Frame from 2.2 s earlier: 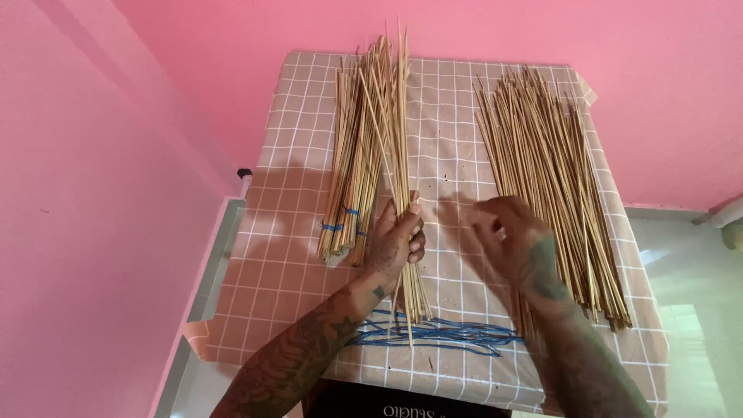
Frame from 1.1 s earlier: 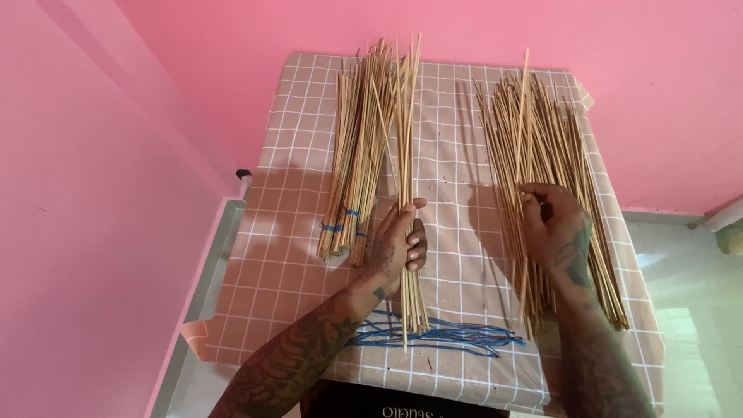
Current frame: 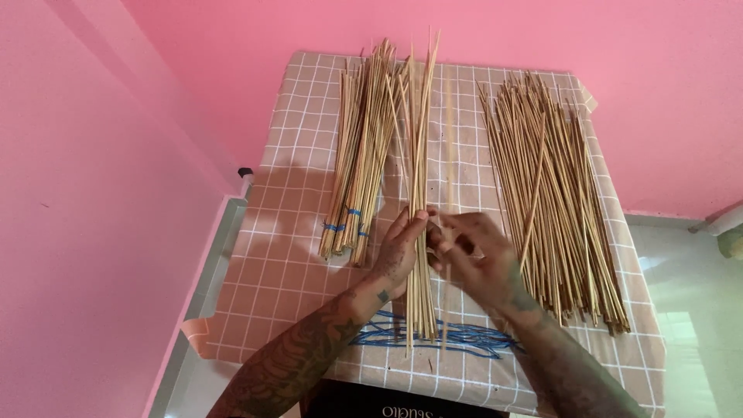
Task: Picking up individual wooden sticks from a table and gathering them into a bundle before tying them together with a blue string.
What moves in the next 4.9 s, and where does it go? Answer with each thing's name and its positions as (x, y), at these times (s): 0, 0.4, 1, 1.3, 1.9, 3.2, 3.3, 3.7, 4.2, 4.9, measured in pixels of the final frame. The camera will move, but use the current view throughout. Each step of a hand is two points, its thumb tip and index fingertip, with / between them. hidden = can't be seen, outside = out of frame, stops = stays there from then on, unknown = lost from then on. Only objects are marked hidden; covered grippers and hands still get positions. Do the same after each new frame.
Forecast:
bundle of wooden sticks: (418, 195) (423, 198) (417, 198) (416, 198) (415, 203) (362, 181) (364, 182) (397, 176) (406, 186) (421, 190)
left hand: (422, 213)/(436, 214) (429, 217)/(439, 218) (426, 212)/(433, 213) (424, 212)/(433, 213) (421, 212)/(430, 215) (364, 167)/(370, 169) (369, 166)/(375, 176) (414, 184)/(414, 214) (420, 188)/(419, 213) (426, 199)/(437, 212)
right hand: (442, 245)/(441, 221) (426, 257)/(432, 217) (492, 223)/(502, 203) (521, 228)/(536, 205) (530, 209)/(539, 194) (392, 400)/(389, 395) (378, 359)/(385, 361) (405, 301)/(404, 278) (512, 224)/(534, 200) (524, 207)/(532, 195)

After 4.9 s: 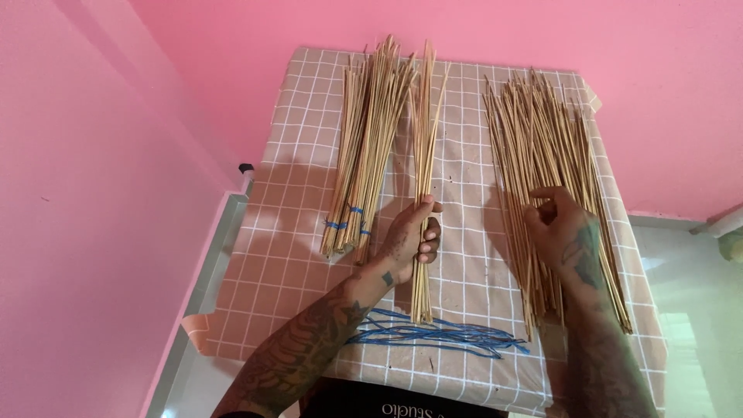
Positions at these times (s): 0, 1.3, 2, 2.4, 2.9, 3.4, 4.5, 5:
wooden stick: (531, 200) (501, 207) hidden hidden hidden hidden hidden hidden
wooden stick: hidden hidden hidden hidden (517, 201) (430, 228) hidden hidden
left hand: (429, 198)/(440, 211) (440, 206)/(435, 214) (437, 206)/(435, 213) (434, 207)/(440, 210) (434, 205)/(438, 209) (440, 208)/(441, 209) (434, 203)/(433, 217) (435, 204)/(431, 218)
right hand: (527, 208)/(536, 195) (504, 207)/(502, 205) (505, 221)/(515, 207) (515, 226)/(520, 208) (519, 208)/(523, 195) (439, 245)/(440, 238) (513, 232)/(522, 213) (508, 212)/(512, 198)

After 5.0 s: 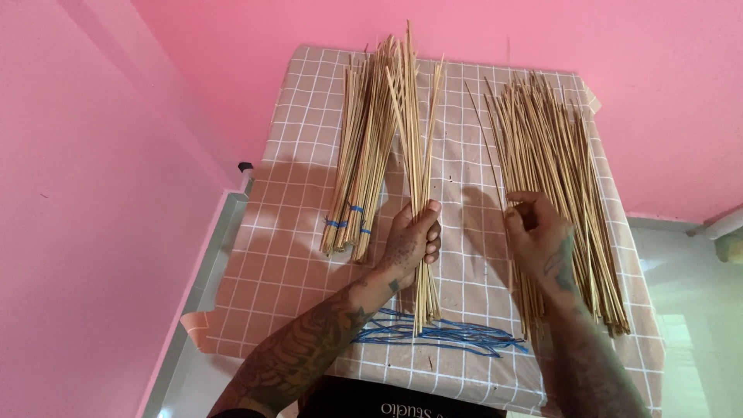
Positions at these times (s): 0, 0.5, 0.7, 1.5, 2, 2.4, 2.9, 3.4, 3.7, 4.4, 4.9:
wooden stick: (509, 202) (427, 228) hidden hidden hidden hidden hidden hidden hidden hidden hidden
wooden stick: hidden hidden hidden hidden (579, 208) (530, 204) (440, 210) hidden hidden hidden hidden
wooden stick: hidden hidden hidden hidden hidden hidden hidden hidden hidden (541, 189) (426, 196)
left hand: (438, 203)/(434, 217) (427, 198)/(434, 209) (425, 198)/(431, 211) (427, 197)/(431, 211) (428, 198)/(430, 212) (435, 202)/(434, 215) (446, 210)/(454, 217) (439, 204)/(442, 212) (436, 201)/(440, 208) stops
right hand: (511, 211)/(514, 198) (436, 253)/(435, 245) (480, 225)/(486, 222) (564, 218)/(576, 207) (581, 215)/(585, 201) (533, 209)/(533, 197) (458, 236)/(458, 223) (548, 220)/(570, 203) (556, 217)/(563, 204) (548, 202)/(544, 188) (434, 258)/(428, 246)

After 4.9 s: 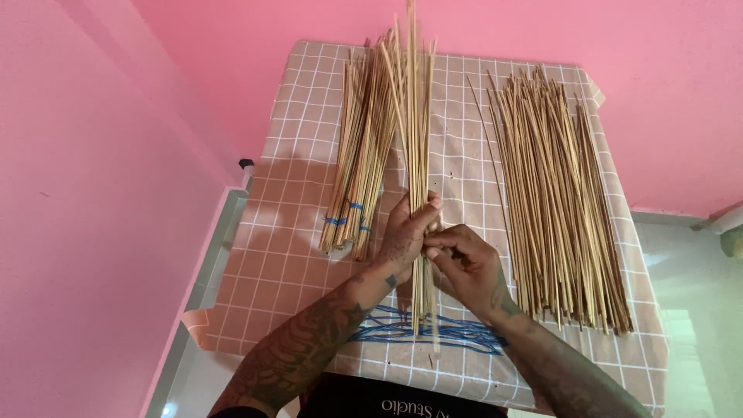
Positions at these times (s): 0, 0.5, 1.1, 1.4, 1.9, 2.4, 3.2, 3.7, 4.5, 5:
bundle of wooden sticks: (418, 180) (401, 126) (448, 114) (467, 112) (513, 119) (513, 120) (526, 120) (536, 127) (418, 112) (249, 182)
left hand: (439, 198)/(438, 200) (424, 147)/(420, 168) (459, 193)/(453, 198) (477, 194)/(470, 204) (520, 230)/(490, 244) (519, 210)/(508, 208) (515, 217)/(511, 217) (505, 229)/(479, 251) (460, 216)/(454, 242) (386, 211)/(384, 243)
right hand: (435, 254)/(428, 242) (473, 235)/(469, 221) (462, 234)/(464, 212) (427, 263)/(432, 244) (429, 259)/(429, 262) (426, 257)/(430, 250) (426, 254)/(431, 215) (423, 260)/(427, 234) (420, 264)/(426, 248) (419, 259)/(432, 252)

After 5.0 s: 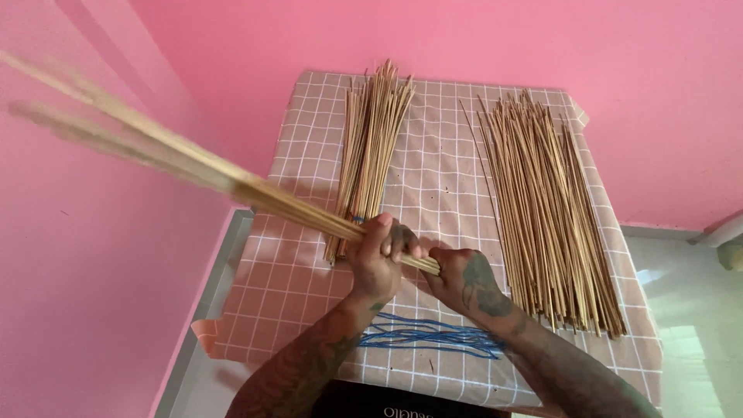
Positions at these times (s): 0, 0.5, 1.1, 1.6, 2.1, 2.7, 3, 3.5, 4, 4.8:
bundle of wooden sticks: (261, 195) (307, 232) (300, 274) (292, 289) (298, 290) (306, 290) (308, 289) (305, 290) (309, 284) (326, 320)
blue string: hidden hidden hidden hidden hidden (430, 300) (418, 302) (415, 302) (420, 307) (436, 313)
left hand: (383, 218)/(382, 247) (446, 310)/(442, 288) (415, 284)/(410, 262) (397, 279)/(394, 246) (397, 279)/(393, 250) (403, 283)/(394, 243) (406, 287)/(399, 245) (405, 283)/(401, 252) (406, 277)/(401, 266) (433, 318)/(419, 334)
right hand: (415, 265)/(428, 258) (421, 270)/(444, 264) (418, 282)/(431, 265) (429, 360)/(428, 351) (445, 354)/(445, 343) (449, 327)/(445, 320) (433, 336)/(432, 328) (426, 344)/(429, 334) (432, 342)/(420, 350) (435, 296)/(432, 285)

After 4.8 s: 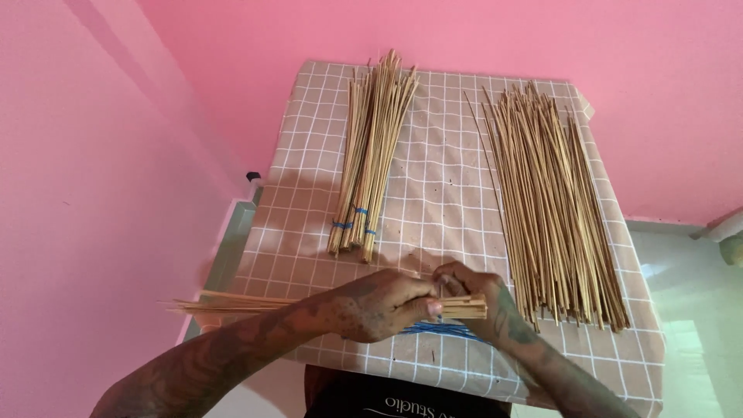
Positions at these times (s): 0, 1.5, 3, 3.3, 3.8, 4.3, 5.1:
bundle of wooden sticks: (331, 308) (316, 302) (381, 346) (379, 339) (378, 336) (377, 328) (379, 328)
blue string: (440, 302) (429, 303) (434, 279) (431, 272) (428, 260) (419, 254) (420, 251)
left hand: (438, 307)/(423, 322) (424, 303)/(404, 319) (426, 266)/(447, 257) (426, 260)/(439, 239) (428, 260)/(432, 238) (415, 250)/(419, 249) (415, 252)/(419, 249)
right hand: (439, 286)/(436, 275) (432, 289)/(432, 282) (438, 279)/(451, 297) (440, 271)/(438, 287) (443, 265)/(434, 268) (420, 280)/(431, 259) (419, 258)/(425, 249)

